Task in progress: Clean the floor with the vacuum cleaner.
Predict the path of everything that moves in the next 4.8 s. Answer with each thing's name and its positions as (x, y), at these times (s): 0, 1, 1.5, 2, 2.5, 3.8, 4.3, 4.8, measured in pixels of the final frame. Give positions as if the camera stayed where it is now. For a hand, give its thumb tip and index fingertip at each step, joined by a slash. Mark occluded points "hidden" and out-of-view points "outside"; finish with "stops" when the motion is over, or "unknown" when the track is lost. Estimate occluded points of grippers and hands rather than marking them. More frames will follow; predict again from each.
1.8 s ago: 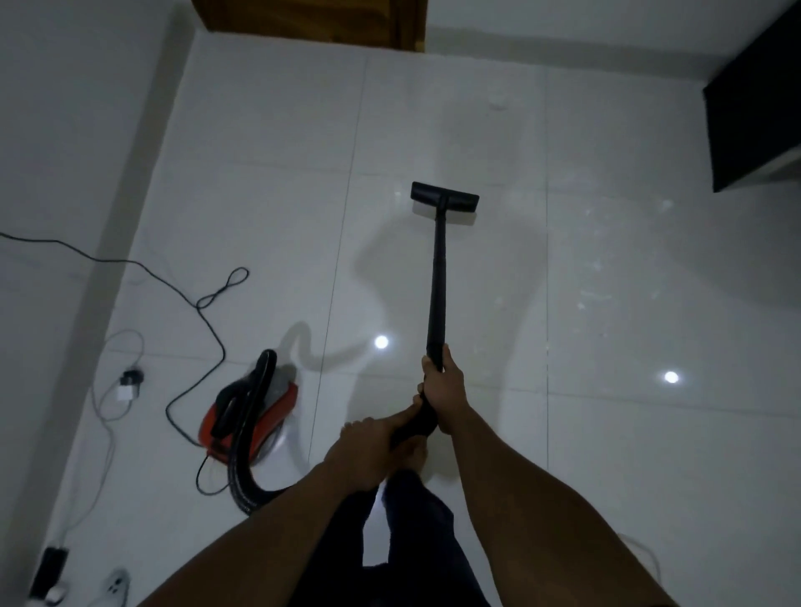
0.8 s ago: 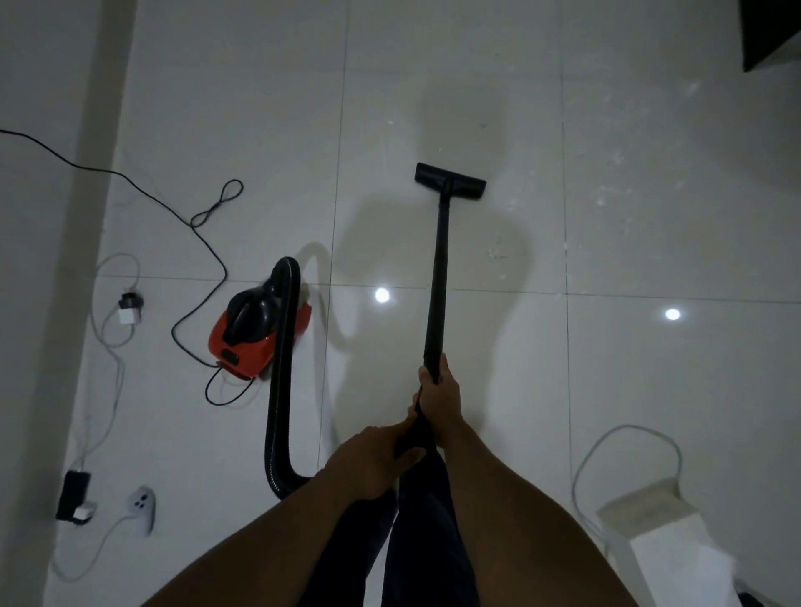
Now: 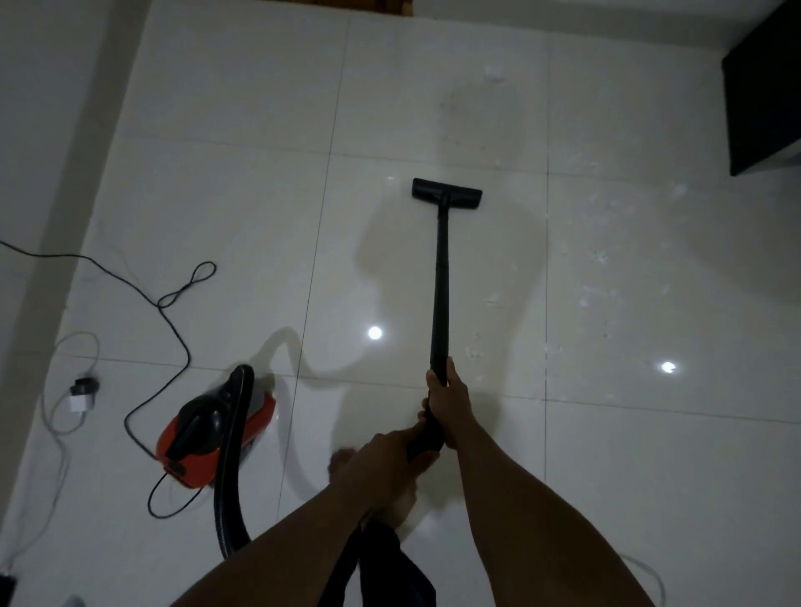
black vacuum wand with floor nozzle and hose: (441, 300) (437, 61) (447, 0) outside (431, 12) (403, 510) outside outside
red and black vacuum canister: (210, 429) (210, 429) hidden hidden hidden (126, 578) outside outside
left hand: (433, 446)/(426, 443) (440, 135)/(433, 144) (443, 66)/(438, 79) (438, 59)/(436, 64) (411, 129)/(414, 132) outside outside outside
right hand: (429, 374)/(443, 353) (429, 134)/(440, 130) (438, 76)/(449, 75) (434, 63)/(448, 61) (417, 110)/(439, 99) (358, 590)/(396, 557) outside outside

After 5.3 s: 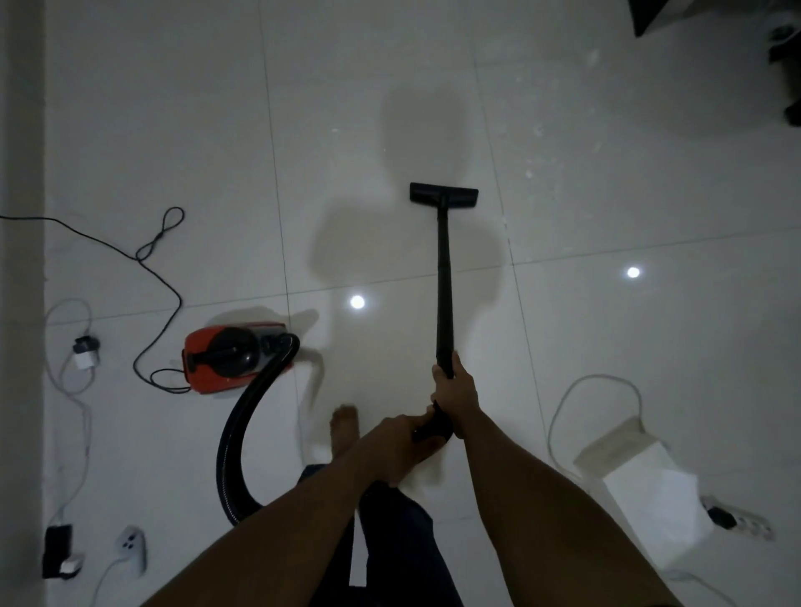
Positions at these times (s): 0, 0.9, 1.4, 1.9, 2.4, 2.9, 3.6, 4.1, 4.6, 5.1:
black vacuum wand with floor nozzle and hose: (444, 298) (434, 89) outside outside outside outside outside outside (395, 86) (381, 275)
red and black vacuum canister: (235, 355) (240, 229) (236, 133) hidden hidden hidden hidden (239, 150) (215, 247) (196, 339)
left hand: (442, 434)/(436, 421) (449, 162)/(429, 172) (435, 37)/(427, 65) outside outside outside outside (409, 68)/(401, 84) (384, 226)/(390, 209) (350, 438)/(356, 400)
right hand: (430, 366)/(451, 351) (432, 159)/(449, 155) (420, 65)/(430, 66) outside outside outside outside (391, 60)/(412, 53) (381, 182)/(408, 168) (363, 356)/(394, 334)

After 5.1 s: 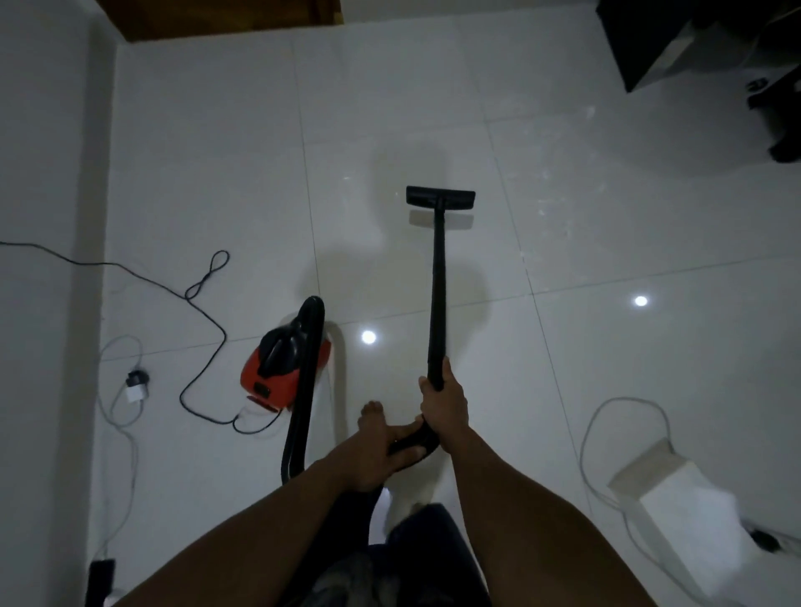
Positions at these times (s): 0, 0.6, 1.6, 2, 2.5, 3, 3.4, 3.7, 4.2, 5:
black vacuum wand with floor nozzle and hose: (438, 303) (438, 487) (413, 444) (451, 345) (473, 205) (480, 85) (496, 12) outside outside (479, 2)
red and black vacuum canister: (283, 362) (287, 466) (284, 432) (316, 383) (331, 304) (340, 193) (400, 93) hidden hidden hidden
left hand: (424, 445)/(421, 414) outside outside/(392, 578) (452, 471)/(444, 449) (489, 272)/(465, 298) (496, 124)/(485, 147) (519, 42)/(510, 56) (512, 12)/(502, 22) outside/(482, 4) (485, 75)/(482, 75)
right hand: (422, 376)/(446, 356) (424, 563)/(449, 528) (392, 498)/(409, 477) (435, 412)/(452, 394) (460, 269)/(476, 261) (470, 144)/(480, 145) (493, 71)/(502, 71) (485, 44)/(493, 44) (468, 21)/(476, 23) (466, 76)/(480, 76)

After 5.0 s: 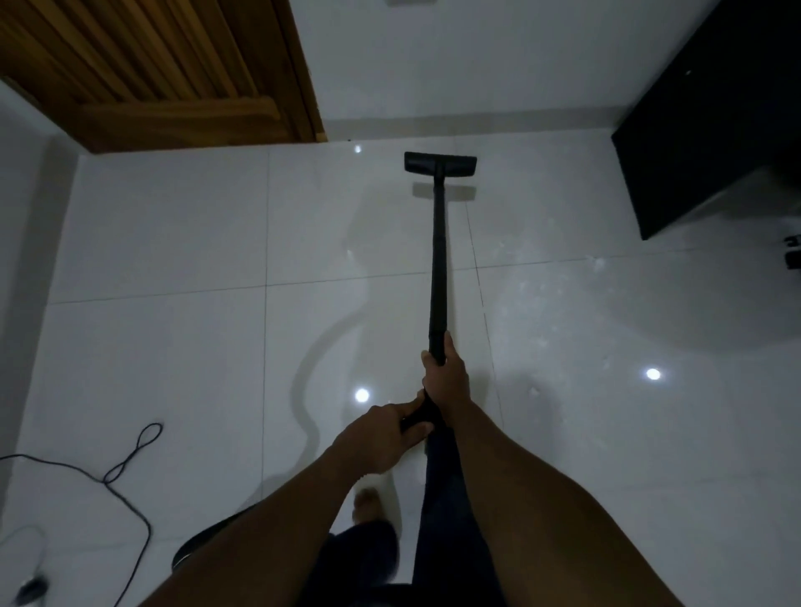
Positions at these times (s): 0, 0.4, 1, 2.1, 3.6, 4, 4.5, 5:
black vacuum wand with floor nozzle and hose: (439, 273) (461, 410) outside outside outside (592, 587) (585, 490) (598, 393)
left hand: (429, 422)/(431, 394) outside/(450, 585) outside outside outside outside outside (669, 552)/(642, 546)
right hand: (420, 352)/(444, 333) (438, 493)/(466, 462) outside outside outside outside (576, 569)/(579, 534) (595, 467)/(601, 442)

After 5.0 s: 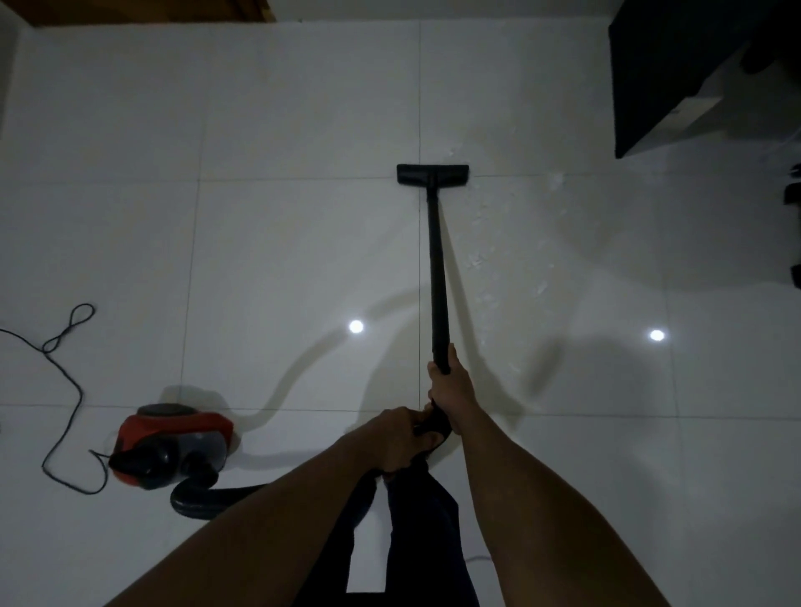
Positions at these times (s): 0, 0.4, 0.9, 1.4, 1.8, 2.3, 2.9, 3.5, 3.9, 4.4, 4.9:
black vacuum wand with floor nozzle and hose: (438, 283) (429, 203) (405, 106) (408, 45) (412, 21) (411, 13) (392, 13) (403, 178) (375, 391) outside outside
red and black vacuum canister: (171, 447) (165, 387) (148, 284) (181, 205) (211, 158) (209, 158) (123, 284) (89, 472) (59, 579) outside outside
left hand: (441, 432)/(432, 430) (423, 327)/(401, 319) (398, 209)/(396, 217) (404, 136)/(400, 143) (408, 114)/(407, 114) (405, 107)/(402, 102) (373, 166)/(379, 156) (369, 397)/(377, 352) outside/(338, 566) outside outside
right hand: (430, 362)/(452, 342) (422, 283)/(444, 267) (399, 186)/(422, 176) (404, 128)/(420, 119) (406, 105)/(422, 95) (406, 88)/(423, 86) (391, 121)/(413, 108) (389, 292)/(418, 264) (360, 478)/(394, 444) outside outside

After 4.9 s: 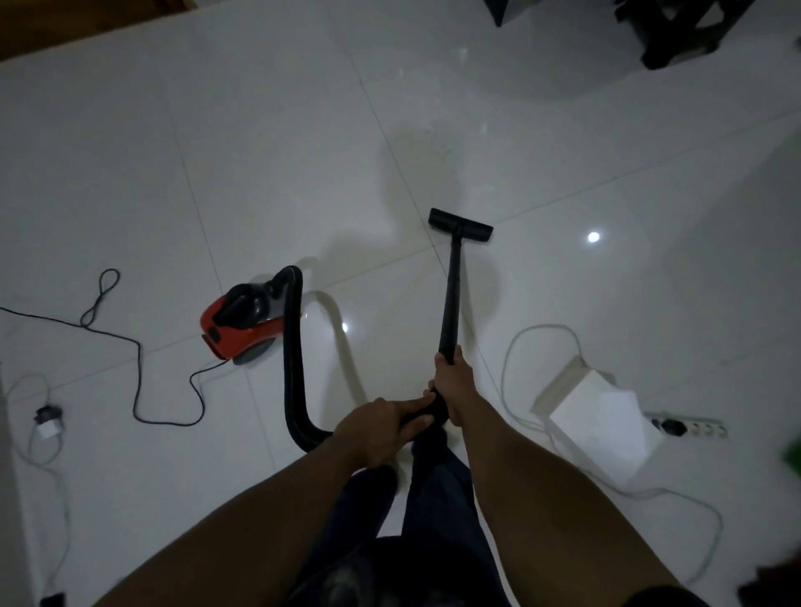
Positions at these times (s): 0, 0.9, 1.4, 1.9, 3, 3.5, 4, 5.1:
black vacuum wand with floor nozzle and hose: (452, 303) (512, 231) (517, 171) (491, 95) outside outside outside outside
red and black vacuum canister: (247, 319) (316, 272) (334, 236) (326, 187) (317, 62) (277, 27) outside (303, 48)
left hand: (430, 413)/(433, 387) (542, 317)/(531, 303) (568, 239)/(552, 236) (544, 142)/(530, 148) outside/(472, 9) outside outside outside
right hand: (434, 355)/(453, 343) (504, 288)/(514, 278) (519, 230)/(524, 220) (505, 151)/(509, 145) (449, 32)/(454, 32) outside outside outside

